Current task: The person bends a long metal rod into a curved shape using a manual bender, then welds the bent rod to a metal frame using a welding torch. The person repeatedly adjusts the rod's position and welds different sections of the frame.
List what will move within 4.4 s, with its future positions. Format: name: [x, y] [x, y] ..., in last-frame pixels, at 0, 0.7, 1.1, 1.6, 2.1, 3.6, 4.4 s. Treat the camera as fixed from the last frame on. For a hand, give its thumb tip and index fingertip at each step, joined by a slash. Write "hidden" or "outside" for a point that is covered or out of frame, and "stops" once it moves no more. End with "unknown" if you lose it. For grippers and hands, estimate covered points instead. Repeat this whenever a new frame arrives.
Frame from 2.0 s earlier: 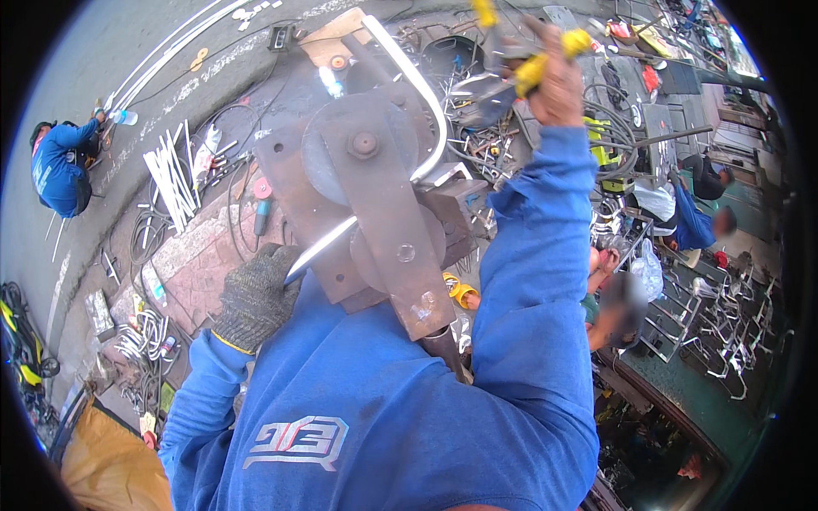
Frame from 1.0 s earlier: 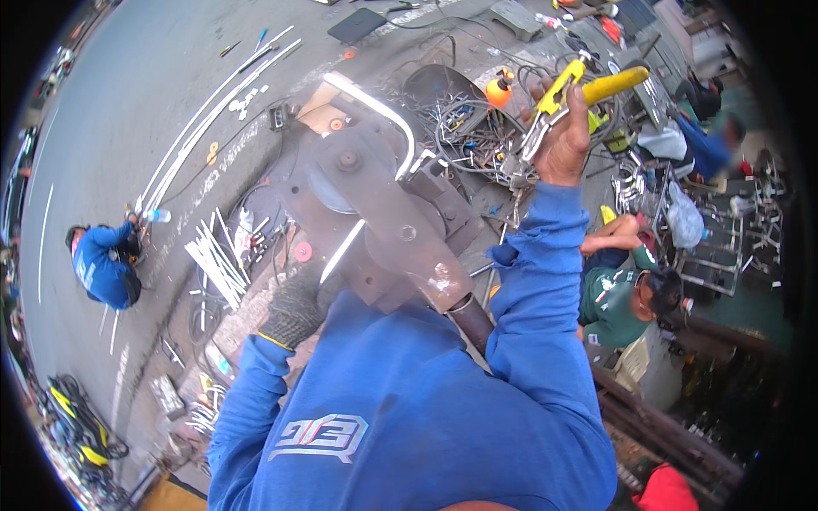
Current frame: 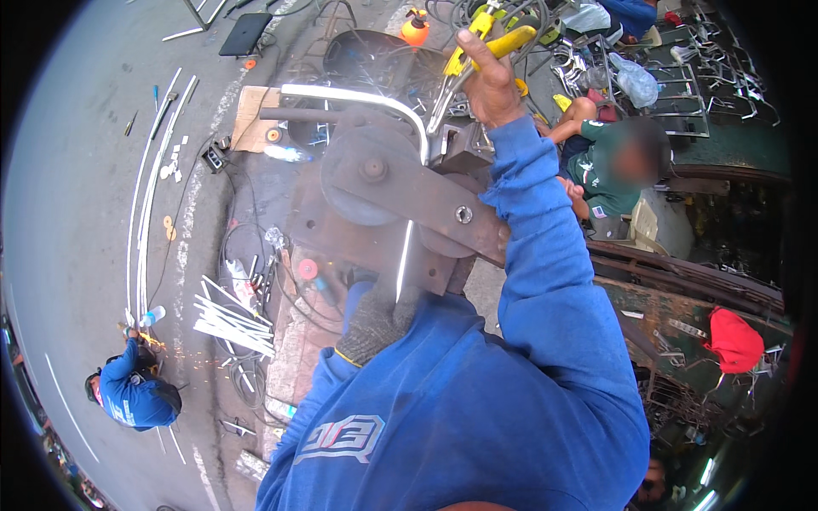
yellow-handled locking pliers: [465, 61] [456, 68] [457, 80] [458, 72] [564, 168] [407, 256] [381, 288]
bent shiny metal rod: [424, 158] [420, 160] [416, 163] [415, 160] [425, 157] [411, 107] [427, 139]
left hand: [414, 292]/[407, 270] [413, 295]/[407, 279] [411, 298]/[404, 273] [402, 279]/[392, 245] [435, 291]/[426, 251] [445, 256]/[438, 217] [456, 271]/[449, 230]
right hand: [461, 37]/[466, 23] [448, 40]/[441, 46] [455, 48]/[453, 57] [454, 49]/[454, 54] [611, 196]/[585, 90] [427, 168]/[389, 168] [361, 282]/[379, 212]

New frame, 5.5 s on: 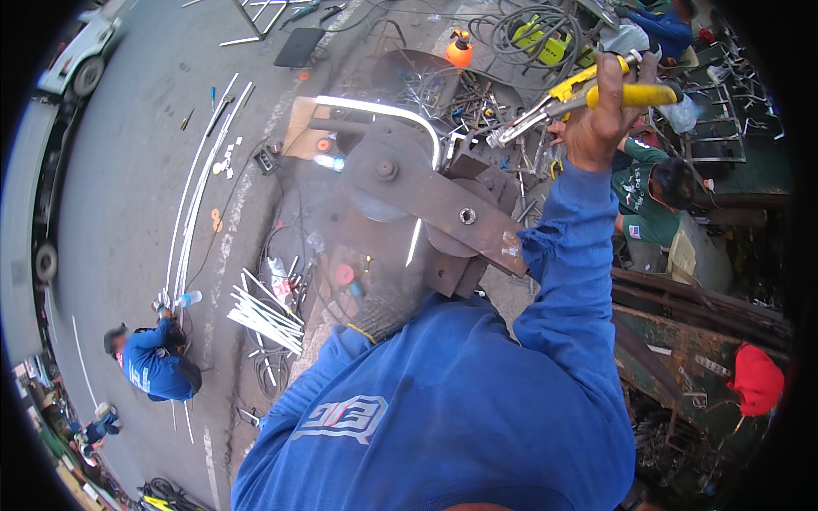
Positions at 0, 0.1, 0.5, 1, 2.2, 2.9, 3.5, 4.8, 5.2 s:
yellow-handled locking pliers: [569, 98] [556, 91] [488, 77] [484, 73] [465, 83] [462, 89] [476, 69] [473, 76] [475, 78]
left hand: [423, 273]/[418, 275] [422, 272]/[415, 271] [419, 273]/[410, 266] [424, 271]/[418, 263] [422, 274]/[416, 269] [422, 113]/[399, 68] [480, 98]/[476, 78] [477, 100]/[467, 81] [485, 106]/[476, 83]
right hand: [600, 61]/[634, 50] [587, 45]/[622, 40] [493, 37]/[520, 24] [490, 39]/[511, 23] [469, 28]/[462, 37] [468, 35]/[468, 45] [503, 22]/[481, 38] [492, 38]/[506, 17] [472, 24]/[500, 21]

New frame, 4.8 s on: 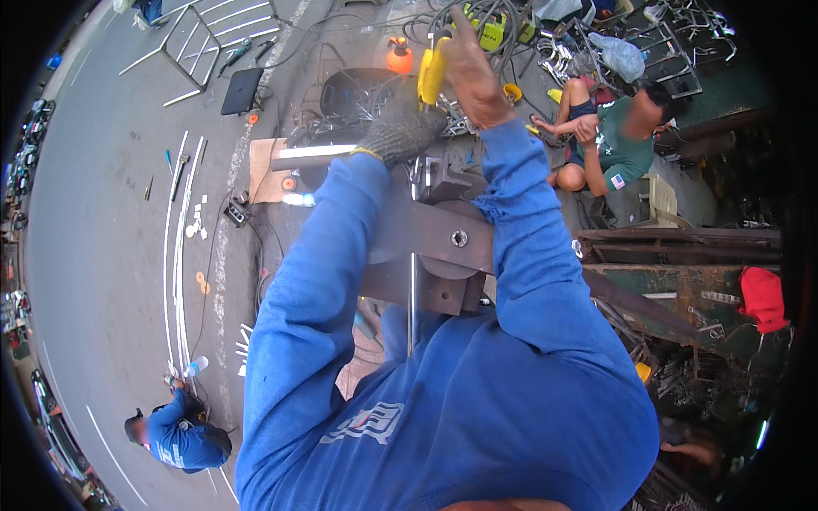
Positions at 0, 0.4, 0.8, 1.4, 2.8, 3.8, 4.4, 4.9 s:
yellow-handled locking pliers: [428, 89] [430, 91] [436, 93] [436, 92] [437, 113] [481, 99] [438, 133] [484, 137]
left hand: [437, 113]/[422, 95] [446, 116]/[431, 94] [449, 115]/[437, 96] [442, 117]/[430, 100] [415, 321]/[404, 320] [422, 309]/[421, 307] [427, 311]/[404, 302] [433, 316]/[411, 302]
right hand: [443, 49]/[448, 20] [418, 37]/[442, 25] [427, 43]/[444, 28] [445, 37]/[452, 54] [438, 61]/[451, 50] [439, 67]/[422, 65] [439, 118]/[408, 117] [491, 116]/[457, 118]

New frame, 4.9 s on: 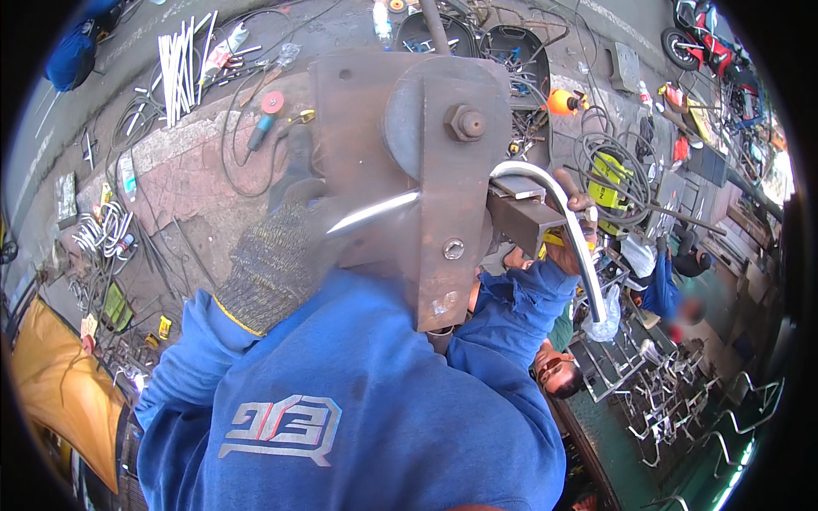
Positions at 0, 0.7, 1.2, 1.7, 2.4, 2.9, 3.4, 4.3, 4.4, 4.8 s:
yellow-handled locking pliers: [557, 238] [547, 243] [584, 211] [563, 126] [534, 116] [556, 118] [612, 167] [593, 177] [595, 176] [582, 159]
bent shiny metal rod: [498, 171] [491, 172] [498, 173] [497, 173] [480, 167] [466, 160] [471, 149] [490, 167] stops
left hand: [334, 241]/[340, 205] [314, 238]/[345, 201] [310, 233]/[339, 199] [301, 234]/[329, 200] [293, 228]/[321, 195] [297, 224]/[323, 193] [303, 213]/[321, 181] [329, 228]/[343, 196] [329, 228]/[343, 195] [334, 229]/[338, 201]
right hand: [584, 245]/[571, 203] [569, 255]/[568, 196] [583, 189]/[603, 168] [538, 80]/[547, 68] [504, 65]/[497, 48] [558, 60]/[556, 52] [678, 186]/[671, 172] [668, 192]/[659, 182] [666, 188]/[658, 181] [660, 161]/[644, 147]

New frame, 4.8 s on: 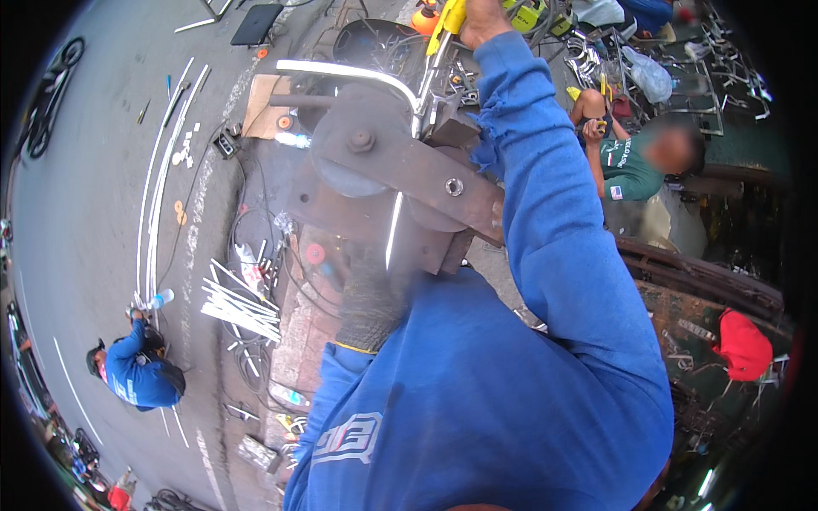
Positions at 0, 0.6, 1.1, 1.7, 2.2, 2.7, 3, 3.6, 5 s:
yellow-handled locking pliers: [441, 45] [447, 42] [449, 44] [447, 53] [449, 55] [451, 47] [450, 50] [461, 47] [461, 49]
bent shiny metal rod: [417, 128] [417, 127] [419, 127] [417, 128] [419, 128] [418, 133] [418, 130] [426, 137] [427, 141]
left hand: [403, 265]/[387, 250] [405, 263]/[389, 250] [404, 263]/[389, 252] [406, 264]/[390, 257] [402, 265]/[388, 248] [404, 273]/[394, 255] [388, 257]/[368, 244] [482, 60]/[466, 39] [467, 62]/[461, 45]
right hand: outside outside outside outside outside outside outside/[458, 2] outside/[468, 4] outside

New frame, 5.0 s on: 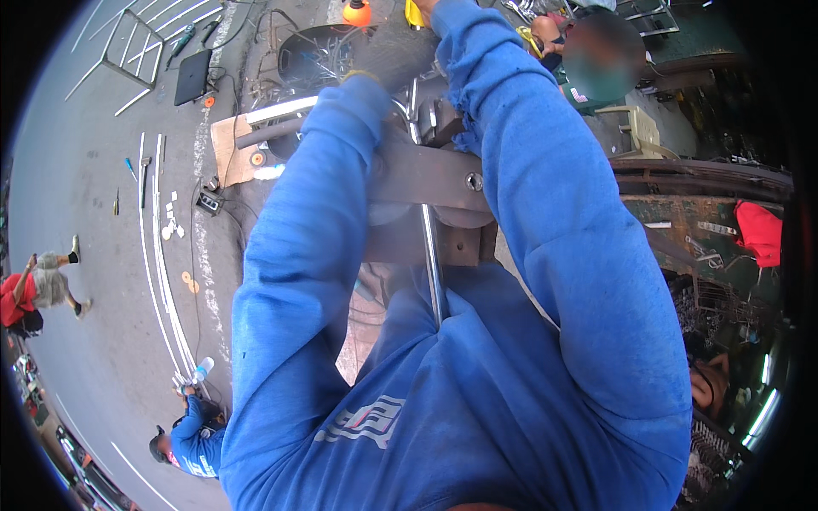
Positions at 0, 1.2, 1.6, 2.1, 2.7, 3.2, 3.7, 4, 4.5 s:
yellow-handled locking pliers: [417, 32] [416, 38] [410, 37] [409, 35] [403, 74] [404, 29] [402, 48] [403, 43] [395, 38]
bent shiny metal rod: [415, 134] [411, 136] [408, 134] [405, 137] [401, 129] [397, 131] [393, 117] [407, 128] [402, 124]
rusty bender lever arm with pipe handle: [488, 187] [488, 187] [527, 195] [520, 201] [519, 186] [531, 202] stops
left hand: [429, 43]/[414, 28] [437, 37]/[414, 36] [429, 29]/[410, 24] [430, 35]/[414, 31] [427, 39]/[410, 43] [424, 43]/[409, 42] [351, 196]/[322, 170] [451, 306]/[443, 302] [447, 299]/[438, 298]
right hand: outside outside/[548, 1] [631, 167]/[624, 183] [630, 190]/[621, 198] [629, 186]/[621, 194] outside outside outside outside

